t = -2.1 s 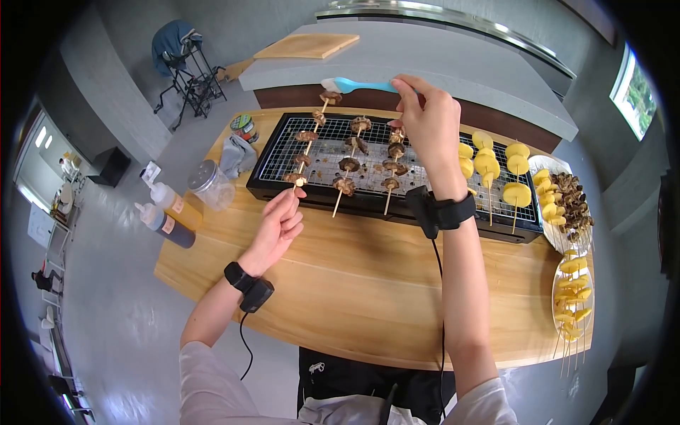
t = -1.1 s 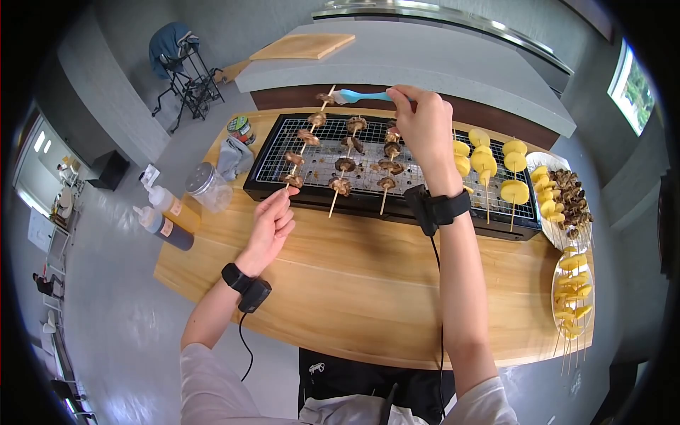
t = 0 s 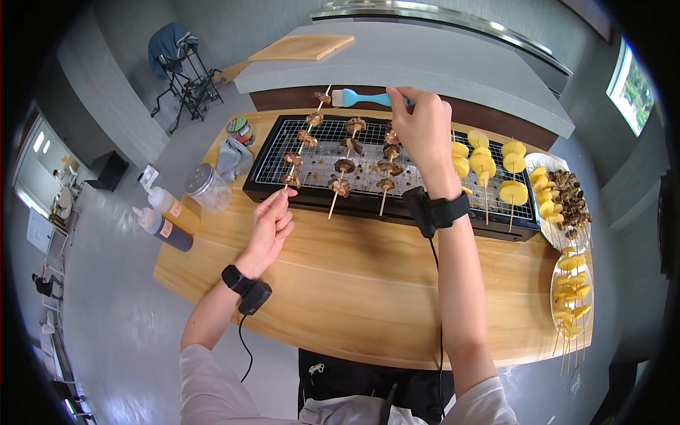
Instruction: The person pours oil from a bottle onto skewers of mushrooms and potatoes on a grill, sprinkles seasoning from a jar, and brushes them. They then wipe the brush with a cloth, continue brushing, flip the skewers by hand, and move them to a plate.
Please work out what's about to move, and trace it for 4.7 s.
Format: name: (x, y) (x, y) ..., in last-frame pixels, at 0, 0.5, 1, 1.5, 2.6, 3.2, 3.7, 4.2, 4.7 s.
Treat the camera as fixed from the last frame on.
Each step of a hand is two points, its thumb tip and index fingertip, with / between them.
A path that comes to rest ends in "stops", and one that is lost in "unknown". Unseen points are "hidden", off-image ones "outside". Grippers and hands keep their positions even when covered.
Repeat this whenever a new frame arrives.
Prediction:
blue silicone basting brush: (370, 99) (365, 94) (379, 94) (388, 94) (380, 99) (377, 100) (376, 97) (385, 91) (368, 93)
mushroom skewer: (305, 141) (308, 144) (292, 141) (286, 149) (278, 149) stops
mushroom skewer: (345, 164) (345, 164) (345, 164) (345, 164) (345, 164) (346, 162) (322, 161) (337, 155) (336, 153)
left hand: (283, 194)/(295, 194) (284, 193)/(296, 193) (271, 186)/(285, 189) (265, 185)/(282, 186) (266, 183)/(283, 202) (334, 202)/(352, 218) (318, 196)/(341, 203) (327, 205)/(343, 211) (327, 204)/(344, 212)
right hand: (395, 91)/(394, 96) (391, 87)/(390, 93) (401, 87)/(400, 92) (409, 88)/(409, 92) (400, 93)/(400, 95) (401, 97)/(401, 95) (402, 93)/(402, 91) (410, 87)/(412, 84) (398, 86)/(399, 84)

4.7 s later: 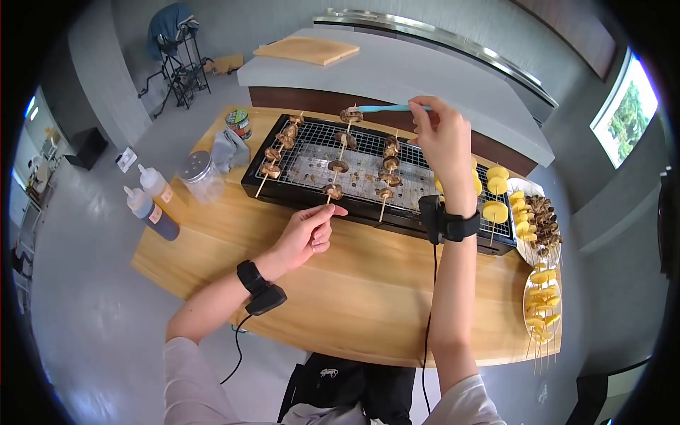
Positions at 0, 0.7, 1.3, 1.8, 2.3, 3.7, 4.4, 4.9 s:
blue silicone basting brush: (387, 108) (400, 121) (404, 141) (393, 123) (403, 134) (399, 128) (411, 138) (405, 126)
right hand: (416, 107)/(415, 105) (435, 114)/(433, 113) (428, 125)/(427, 133) (424, 112)/(421, 120) (426, 120)/(426, 127) (424, 119)/(423, 125) (432, 126)/(432, 133) (431, 114)/(430, 119)

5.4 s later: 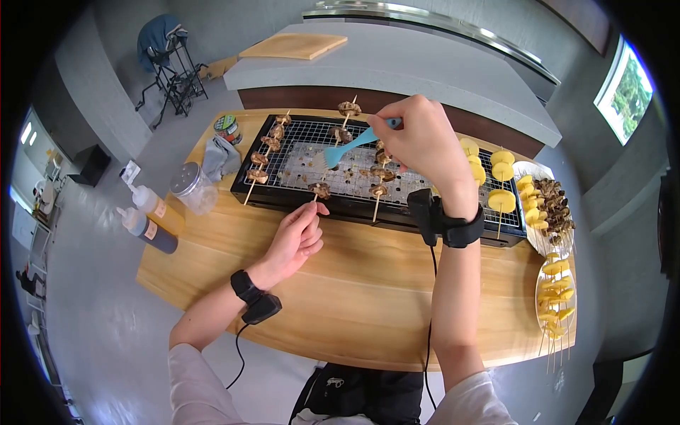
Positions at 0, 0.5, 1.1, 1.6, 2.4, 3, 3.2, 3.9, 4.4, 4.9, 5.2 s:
blue silicone basting brush: (355, 142) (383, 145) (337, 126) (348, 144) (365, 144) (349, 131) (352, 134) (355, 146) (344, 151) (340, 163) (343, 162)
mushroom skewer: (333, 155) (331, 154) (331, 154) (330, 151) (320, 150) (330, 153) (336, 155) (335, 157) (330, 155) (321, 152) (318, 152)
left hand: (312, 204)/(325, 214) (312, 204)/(325, 213) (310, 204)/(324, 211) (308, 202)/(323, 209) (305, 200)/(318, 209) (309, 204)/(324, 206) (309, 204)/(324, 204) (303, 201)/(317, 208) (302, 199)/(315, 208) (296, 197)/(307, 214) (294, 197)/(304, 216)
right hand: (377, 120)/(380, 129) (402, 122)/(405, 128) (376, 112)/(369, 107) (389, 129)/(381, 124) (393, 127)/(390, 129) (389, 112)/(382, 109) (382, 117)/(375, 114) (386, 128)/(380, 122) (376, 134)/(372, 128) (371, 149)/(365, 146) (374, 150)/(368, 148)

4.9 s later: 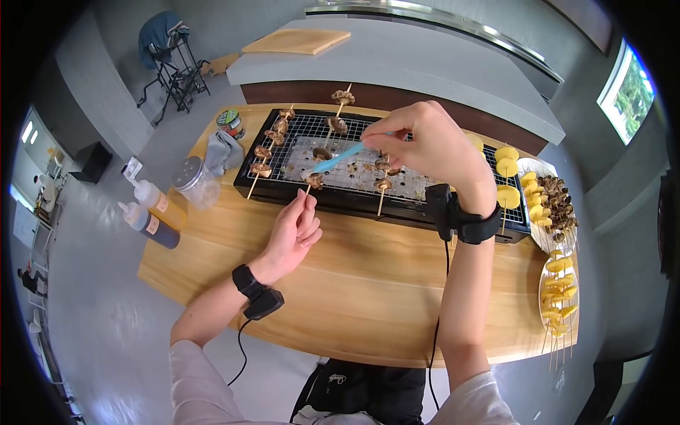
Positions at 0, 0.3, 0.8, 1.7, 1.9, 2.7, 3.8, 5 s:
blue silicone basting brush: (345, 155) (348, 155) (364, 150) (351, 145) (353, 154) (348, 151) (351, 148) (352, 159)
right hand: (377, 141)/(371, 139) (380, 143)/(374, 141) (387, 134)/(385, 138) (377, 126)/(378, 129) (373, 139)/(373, 138) (366, 137)/(369, 135) (374, 136)/(369, 130) (370, 151)/(367, 144)

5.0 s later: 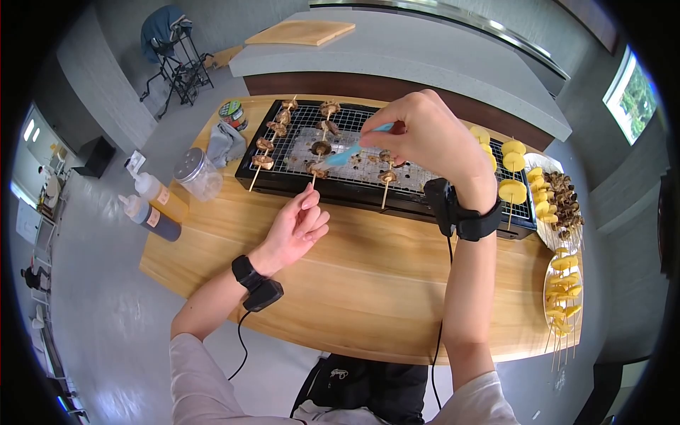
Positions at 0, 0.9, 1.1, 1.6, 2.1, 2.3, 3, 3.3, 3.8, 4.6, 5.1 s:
blue silicone basting brush: (355, 149) (348, 146) (346, 151) (354, 146) (355, 146) (355, 145) (358, 125) (371, 86) (384, 89) (375, 90) (381, 101)
mushroom skewer: (322, 143) (320, 143) (321, 143) (321, 143) (321, 144) (321, 144) (320, 143) (324, 142) (342, 143) (332, 145) (338, 151)
left hand: (307, 185)/(303, 208) (308, 184)/(303, 208) (308, 185)/(304, 208) (308, 185)/(303, 209) (308, 185)/(303, 209) (308, 185)/(304, 210) (309, 185)/(303, 210) (310, 186)/(305, 213) (317, 193)/(311, 221) stops
right hand: (374, 141)/(371, 134) (361, 135)/(363, 128) (360, 142)/(360, 132) (371, 140)/(371, 133) (370, 137)/(371, 131) (372, 136)/(372, 131) (378, 116)/(379, 112) (392, 85)/(394, 81) (403, 86)/(406, 82) (396, 86)/(398, 82) (396, 97)/(399, 95)

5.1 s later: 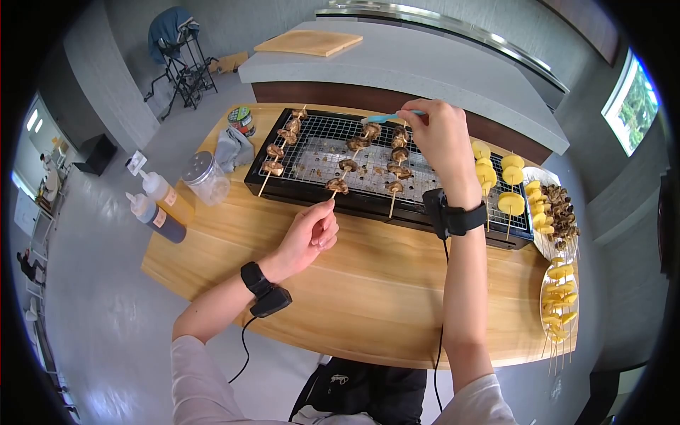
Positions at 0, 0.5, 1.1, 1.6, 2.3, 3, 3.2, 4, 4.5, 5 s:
blue silicone basting brush: (392, 116) (392, 107) (388, 109) (375, 117) (426, 93) (444, 113) (441, 119) (433, 127) (438, 121) (426, 149)
mushroom skewer: (351, 161) (354, 162) (341, 156) (334, 155) (325, 150) stops
mushroom skewer: (398, 169) (398, 169) (398, 169) (398, 169) (398, 169) (398, 169) (402, 168) (389, 166) (383, 163) (377, 161)
left hand: (328, 199)/(319, 227) (329, 202)/(319, 228) (323, 198)/(322, 221) (322, 194)/(315, 220) (315, 187)/(309, 214) (383, 212)/(393, 242) (400, 199)/(407, 223) (374, 199)/(376, 223) (369, 198)/(362, 225) (367, 196)/(358, 225)
right hand: (407, 113)/(409, 110) (408, 107)/(408, 102) (405, 107)/(408, 102) (389, 114)/(392, 110) (453, 95)/(454, 92) (459, 117)/(459, 112) (454, 123)/(453, 119) (449, 128)/(447, 124) (458, 124)/(456, 121) (446, 138)/(442, 135)

